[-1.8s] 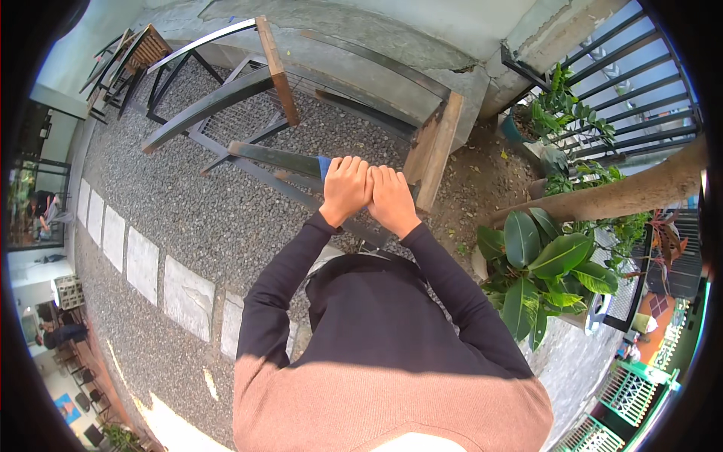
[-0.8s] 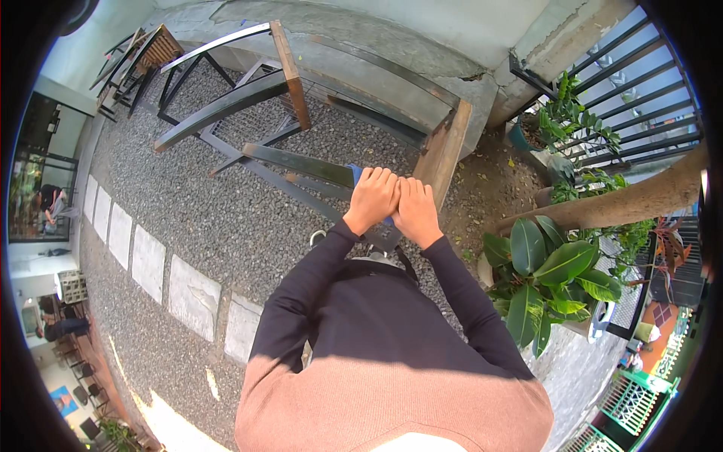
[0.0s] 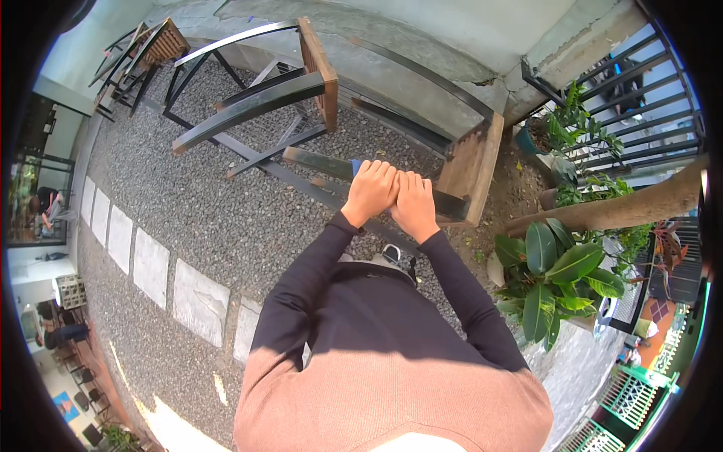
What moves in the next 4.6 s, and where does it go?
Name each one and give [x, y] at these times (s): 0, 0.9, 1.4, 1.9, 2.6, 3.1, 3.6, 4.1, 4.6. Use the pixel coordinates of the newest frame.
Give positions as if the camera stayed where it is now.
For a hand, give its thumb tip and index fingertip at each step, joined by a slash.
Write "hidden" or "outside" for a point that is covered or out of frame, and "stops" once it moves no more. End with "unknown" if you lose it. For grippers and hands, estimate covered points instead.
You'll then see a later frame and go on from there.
blue cloth: [357, 167] [314, 153] [298, 152] [297, 152] [320, 160] [350, 168] [370, 175] [388, 179] [398, 183]
left hand: [397, 179]/[390, 179] [353, 163]/[346, 165] [338, 158]/[332, 161] [337, 156]/[331, 160] [366, 164]/[359, 169] [395, 174]/[386, 179] [415, 181]/[406, 186] [432, 188]/[423, 190] [440, 191]/[431, 193]
right hand: [393, 196]/[398, 176] [352, 178]/[354, 164] [338, 174]/[340, 162] [338, 175]/[340, 160] [364, 185]/[365, 170] [391, 196]/[394, 177] [409, 203]/[413, 184] [426, 208]/[430, 187] [432, 210]/[437, 192]

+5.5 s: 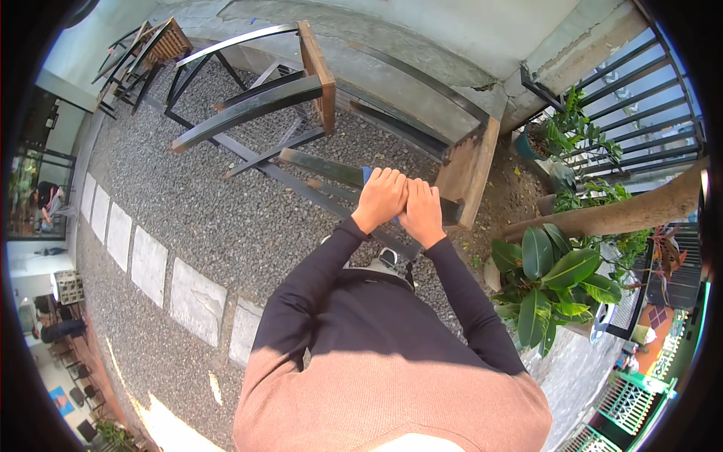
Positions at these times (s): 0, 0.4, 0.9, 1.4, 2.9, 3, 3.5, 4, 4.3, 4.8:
blue cloth: [368, 174] [348, 167] [329, 161] [312, 156] [286, 153] [287, 153] [312, 162] [340, 169] [357, 176] [388, 185]
left hand: [406, 187]/[399, 187] [386, 180]/[379, 180] [366, 172]/[359, 174] [348, 166]/[341, 168] [327, 157]/[322, 161] [330, 157]/[324, 162] [357, 166]/[350, 171] unknown
right hand: [401, 203]/[405, 189] [383, 194]/[386, 181] [365, 187]/[367, 174] [347, 180]/[349, 169] [332, 177]/[331, 162] [336, 178]/[333, 162] [358, 187]/[359, 170] [385, 194]/[386, 178] [402, 201]/[403, 184] [428, 209]/[431, 193]

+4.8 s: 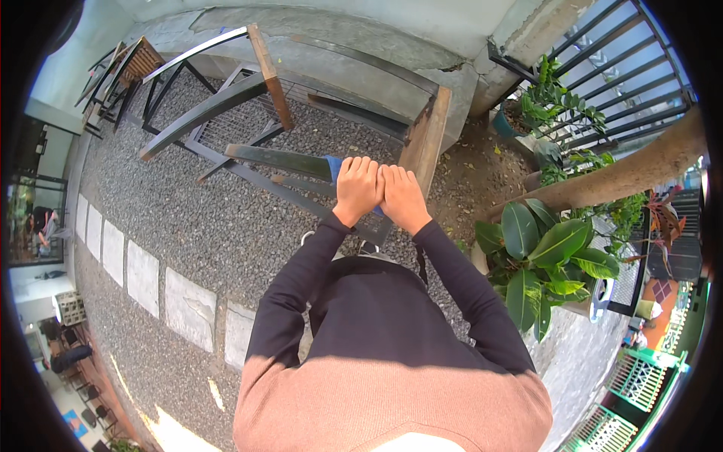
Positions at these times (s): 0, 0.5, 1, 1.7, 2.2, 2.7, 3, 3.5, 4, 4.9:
blue cloth: [336, 167] [342, 167] [314, 159] [267, 150] [251, 147] [238, 146] [236, 146] [242, 148] [272, 154] [350, 170]
left hand: [381, 170]/[374, 174] [385, 175]/[383, 159] [354, 169]/[354, 150] [302, 155]/[302, 139] [285, 152]/[285, 138] [271, 149]/[271, 136] [269, 148]/[269, 134] [280, 152]/[277, 134] [314, 161]/[309, 140] [392, 179]/[389, 158]
right hand: [381, 188]/[382, 170] [383, 187]/[387, 161] [356, 180]/[360, 155] [306, 170]/[307, 142] [291, 165]/[290, 139] [277, 161]/[277, 136] [276, 163]/[274, 136] [287, 166]/[284, 139] [318, 174]/[317, 146] [393, 191]/[396, 166]

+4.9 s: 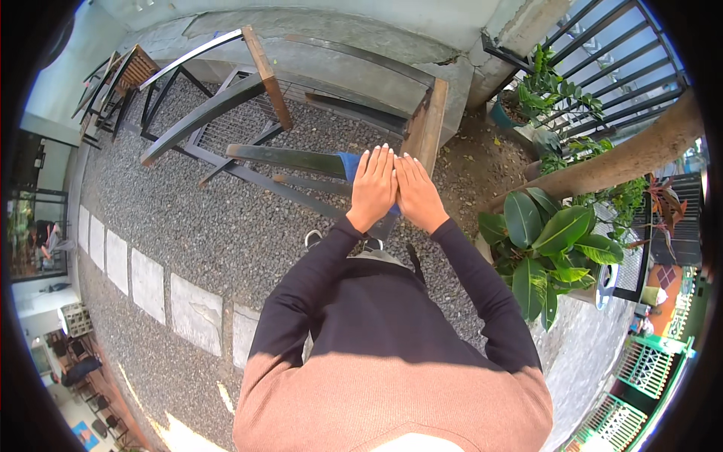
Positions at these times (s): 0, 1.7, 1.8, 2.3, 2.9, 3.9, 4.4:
blue cloth: [351, 165] [297, 174] [290, 174] [271, 171] [255, 148] [304, 156] [332, 161]
left hand: [393, 172]/[389, 151] [298, 151]/[297, 131] [289, 150]/[289, 131] [271, 148]/[270, 131] [289, 148]/[289, 133] [343, 159]/[341, 143] unknown
right hand: [395, 184]/[397, 159] [302, 168]/[303, 139] [293, 167]/[294, 138] [274, 165]/[276, 137] [292, 167]/[292, 143] [346, 177]/[346, 151] [374, 183]/[375, 158]

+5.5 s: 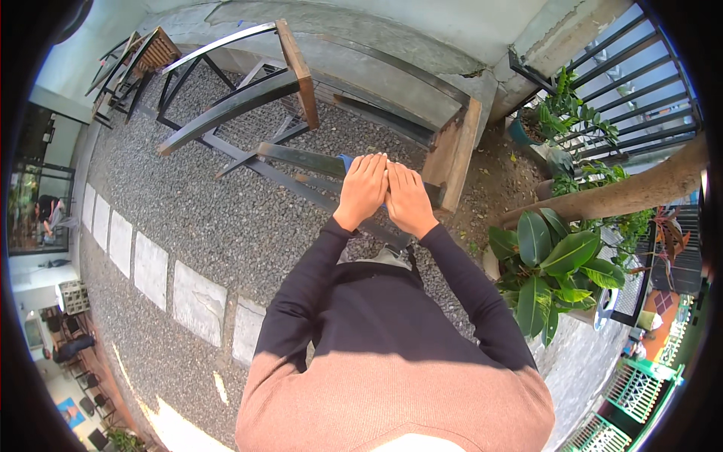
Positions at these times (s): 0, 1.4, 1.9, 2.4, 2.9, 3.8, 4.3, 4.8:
blue cloth: [348, 163] [274, 145] [264, 144] [272, 147] [303, 154] [346, 164] [373, 173] [377, 173]
left hand: [385, 174]/[385, 156] [309, 153]/[309, 139] [299, 152]/[300, 136] [311, 150]/[312, 136] [345, 161]/[342, 143] [389, 174]/[386, 156] [414, 182]/[410, 164] [416, 185]/[413, 166]
right hand: [385, 192]/[388, 165] [310, 168]/[312, 144] [301, 166]/[303, 142] [315, 170]/[315, 144] unknown

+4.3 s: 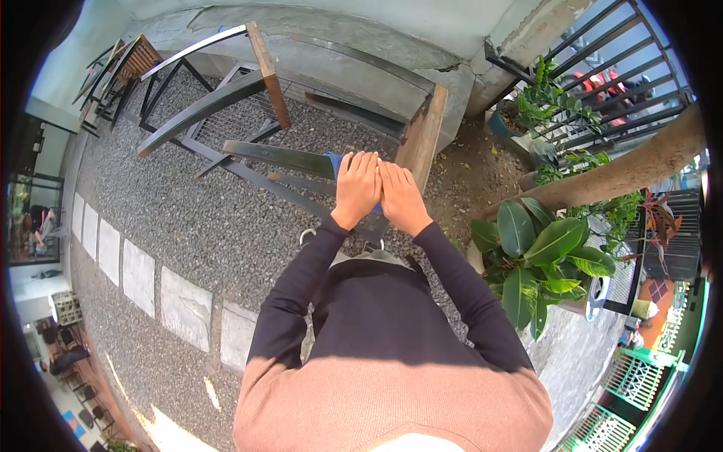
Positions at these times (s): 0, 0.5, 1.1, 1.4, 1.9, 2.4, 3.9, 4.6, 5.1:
blue cloth: [337, 165] [341, 165] [317, 157] [302, 153] [267, 147] [243, 144] [257, 148] [285, 154] [306, 158]
left hand: [378, 172]/[375, 154] [381, 175]/[377, 156] [356, 170]/[353, 150] [340, 166]/[339, 146] [302, 156]/[301, 139] [276, 149]/[275, 134] [296, 152]/[297, 137] [327, 160]/[325, 145] [349, 166]/[349, 150]
right hand: [379, 190]/[380, 164] [379, 191]/[382, 165] [355, 185]/[358, 157] [340, 181]/[344, 153] [302, 172]/[304, 144] [278, 164]/[278, 139] [302, 171]/[299, 144] [331, 178]/[330, 151] [353, 185]/[353, 157]

